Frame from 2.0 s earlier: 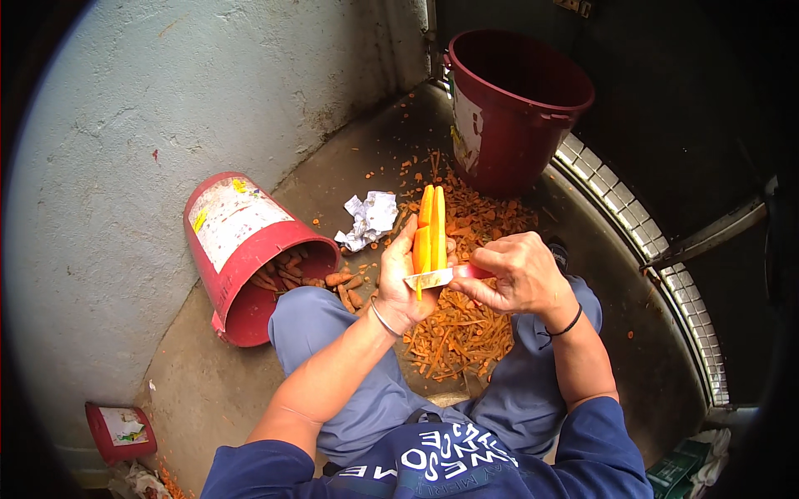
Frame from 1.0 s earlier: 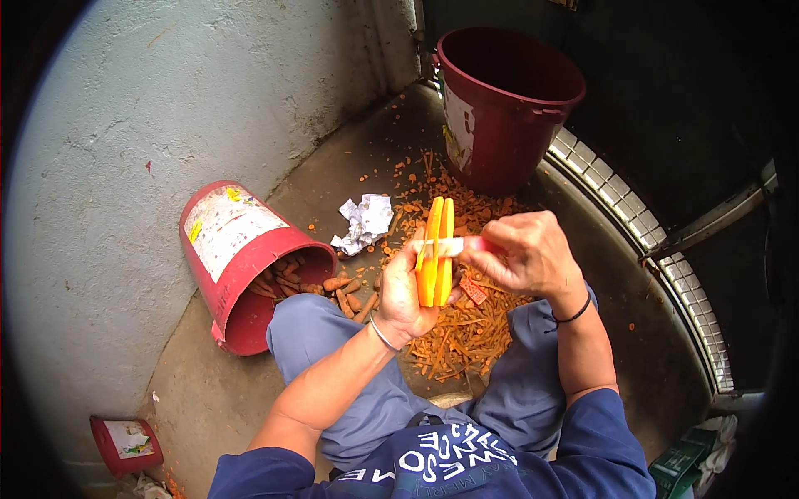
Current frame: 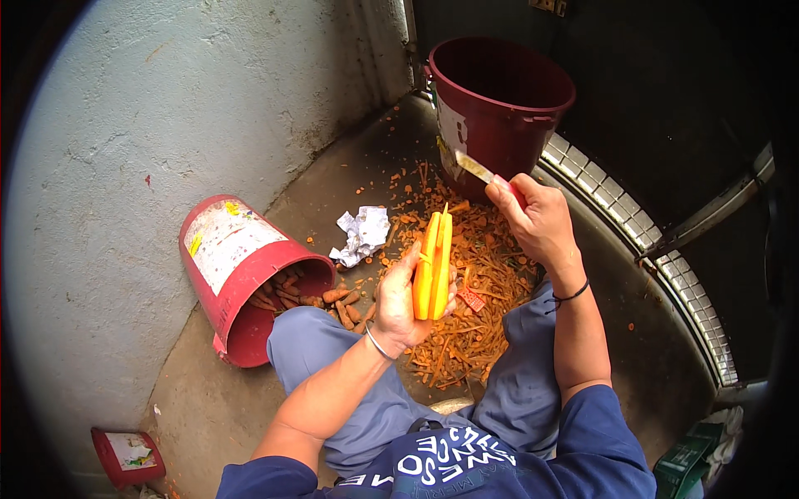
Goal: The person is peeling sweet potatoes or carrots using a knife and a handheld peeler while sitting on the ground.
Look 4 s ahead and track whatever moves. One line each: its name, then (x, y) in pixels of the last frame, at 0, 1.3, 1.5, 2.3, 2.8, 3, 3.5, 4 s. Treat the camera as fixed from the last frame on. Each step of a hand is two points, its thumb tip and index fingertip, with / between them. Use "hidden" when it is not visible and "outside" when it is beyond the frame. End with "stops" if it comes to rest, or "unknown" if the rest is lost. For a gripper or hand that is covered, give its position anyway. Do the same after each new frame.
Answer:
peeled carrot with a lengthwise split: (433, 266) (424, 248) (410, 237) (398, 226) (402, 225) (402, 225) (392, 224) (401, 226)
knife with a red handle: (493, 180) (490, 184) (472, 208) (435, 253) (434, 254) (431, 257) (463, 230) (457, 226)
left hand: (409, 243)/(442, 250) (403, 228)/(432, 226) (386, 220)/(412, 215) (373, 208)/(398, 209) (374, 204)/(400, 207) (375, 206)/(400, 207) (365, 206)/(391, 206) (390, 214)/(406, 205)
right hand: (484, 194)/(514, 205) (487, 191)/(485, 202) (450, 238)/(458, 226) (416, 273)/(442, 268) (407, 283)/(448, 264) (407, 277)/(444, 266) (460, 230)/(478, 245) (427, 255)/(434, 228)

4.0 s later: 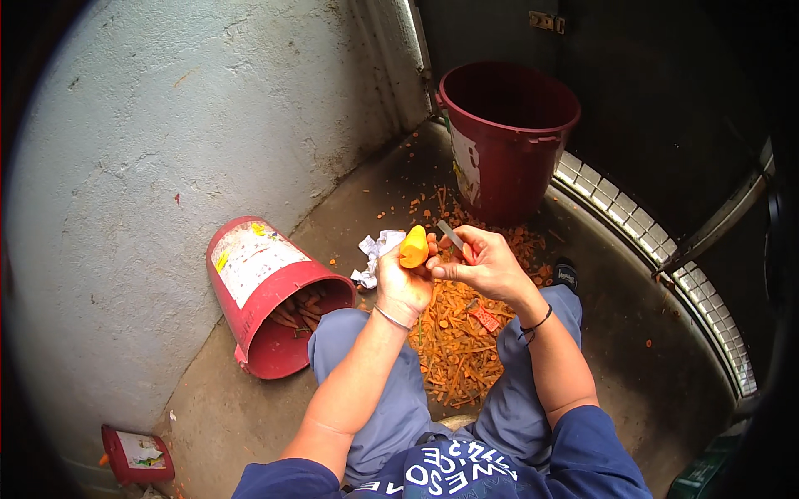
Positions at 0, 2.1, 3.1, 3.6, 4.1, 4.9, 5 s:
peeled carrot with a lengthwise split: (413, 247) (455, 264) (451, 245) (452, 254) (445, 264) (415, 217) (424, 215)
knife with a red handle: (462, 246) (505, 224) (483, 254) (490, 242) (510, 222) (487, 230) (484, 236)
left hand: (404, 237)/(418, 228) (441, 243)/(470, 232) (452, 253)/(452, 243) (454, 263)/(455, 252) (455, 278)/(451, 251) (376, 200)/(398, 196) (387, 199)/(405, 194)
right hand: (434, 272)/(442, 248) (477, 233)/(480, 215) (469, 265)/(495, 261) (487, 248)/(505, 252) (507, 226)/(504, 234) (459, 248)/(458, 214) (457, 245)/(456, 218)

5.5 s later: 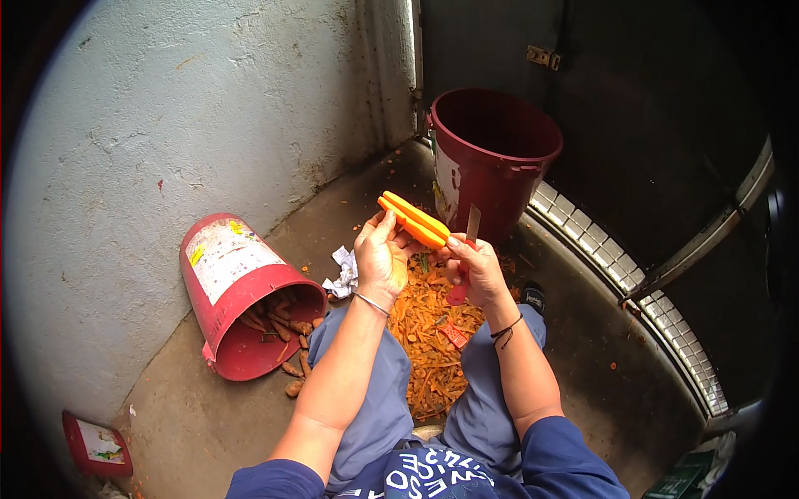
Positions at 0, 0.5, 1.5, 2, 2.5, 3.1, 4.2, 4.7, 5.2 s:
peeled carrot with a lengthwise split: (415, 221) (410, 219) (428, 237) (454, 251) (449, 247) (454, 247) (449, 245) (437, 235) (441, 236)
knife with a red handle: (467, 251) (462, 252) (465, 250) (515, 238) (487, 222) (482, 250) (496, 243) (506, 233) (512, 229)
left hand: (389, 213)/(395, 207) (385, 206)/(388, 195) (415, 216)/(423, 205) (443, 234)/(455, 223) (437, 234)/(442, 219) (459, 251)/(453, 217) (436, 227)/(453, 222) (419, 223)/(430, 209) (423, 224)/(438, 211)
right hand: (452, 238)/(441, 239) (444, 244)/(432, 239) (429, 261)/(450, 227) (508, 216)/(500, 219) (486, 227)/(476, 221) (475, 253)/(484, 248) (478, 240)/(472, 236) (511, 220)/(496, 209) (511, 217)/(500, 207)

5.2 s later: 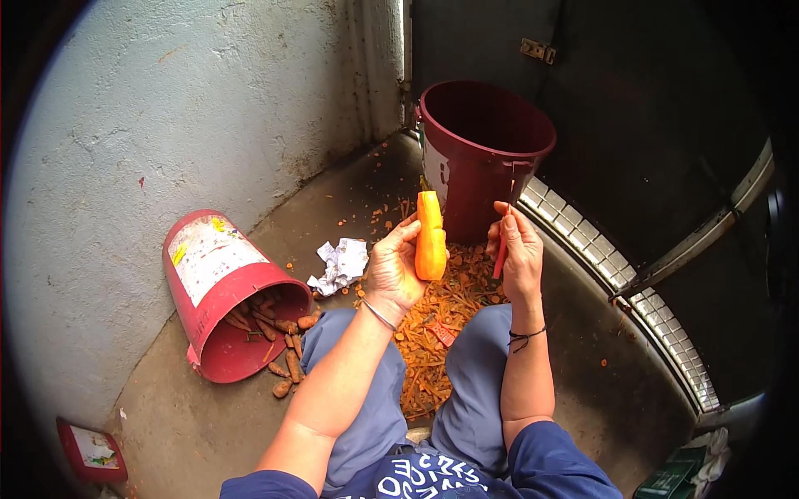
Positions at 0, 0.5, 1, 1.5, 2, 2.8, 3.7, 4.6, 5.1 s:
peeled carrot with a lengthwise split: (429, 236) (426, 236) (436, 243) (443, 252) (425, 241) stops
knife with a red handle: (506, 228) (509, 225) (483, 225) (557, 229) (456, 274) (454, 270) (446, 277) (484, 236) (441, 284)
left hand: (411, 223)/(426, 209) (409, 223)/(424, 214) (421, 222)/(433, 214) (435, 231)/(452, 228) (410, 228)/(430, 226) (410, 221)/(427, 217) (410, 222)/(428, 213) stops
right hand: (505, 216)/(493, 205) (516, 214)/(497, 211) (452, 259)/(470, 228) (534, 221)/(539, 213) (453, 283)/(467, 278) (448, 282)/(475, 281) (442, 283)/(471, 285) (484, 241)/(486, 250) (435, 297)/(452, 282)

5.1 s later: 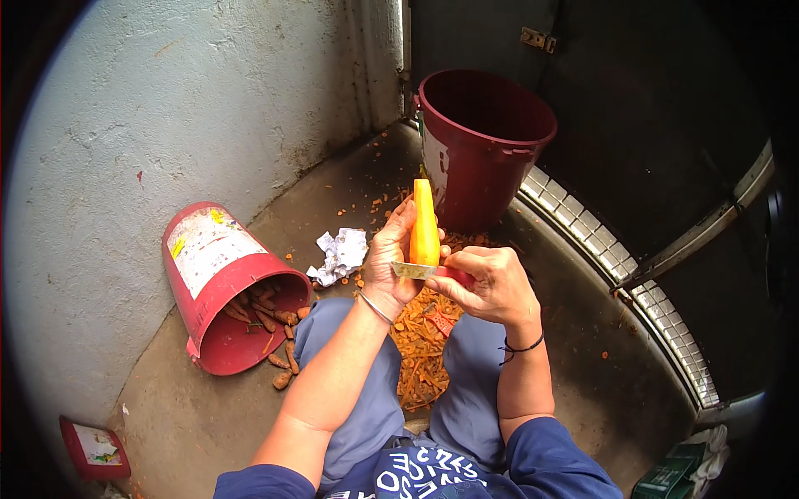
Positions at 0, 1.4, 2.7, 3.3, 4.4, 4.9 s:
peeled carrot with a lengthwise split: (423, 226) (429, 231) (439, 240) (439, 243) (358, 237) (300, 256)
knife with a red handle: (439, 272) (463, 261) (460, 272) (468, 261) (437, 111) (387, 293)
left hand: (407, 204)/(422, 196) (409, 204)/(429, 209) (424, 213)/(442, 217) (427, 214)/(447, 217) (336, 224)/(352, 213) (281, 248)/(289, 233)
right hand: (434, 285)/(450, 270) (452, 272)/(470, 269) (449, 288)/(467, 281) (459, 268)/(472, 266) (504, 104)/(494, 123) (388, 290)/(400, 290)

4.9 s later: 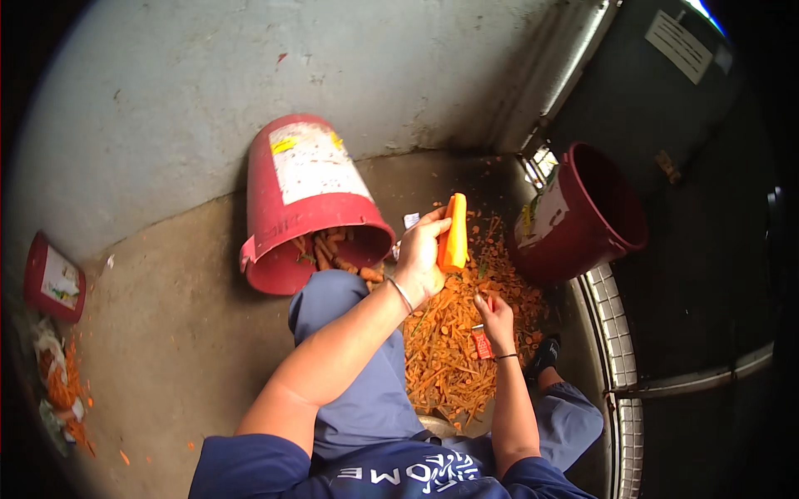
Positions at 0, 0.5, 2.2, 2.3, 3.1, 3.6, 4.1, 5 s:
peeled carrot with a lengthwise split: (454, 233) (470, 243) hidden hidden hidden hidden hidden hidden
knife with a red handle: (488, 301) (517, 280) (421, 365) stops
long unpeeled carrot: hidden hidden hidden hidden hidden hidden (369, 294) (364, 323)
left hand: (444, 217)/(454, 208) (476, 225)/(484, 221) (334, 253)/(327, 255) (325, 234)/(317, 239) (342, 253)/(335, 250) (359, 254)/(354, 250) (360, 254)/(352, 248) (345, 272)/(347, 263)
right hand: (479, 298)/(486, 303) (530, 235)/(520, 239) (493, 382)/(496, 384) (488, 386)/(491, 388) (480, 394)/(484, 393) (470, 391)/(475, 388) stops

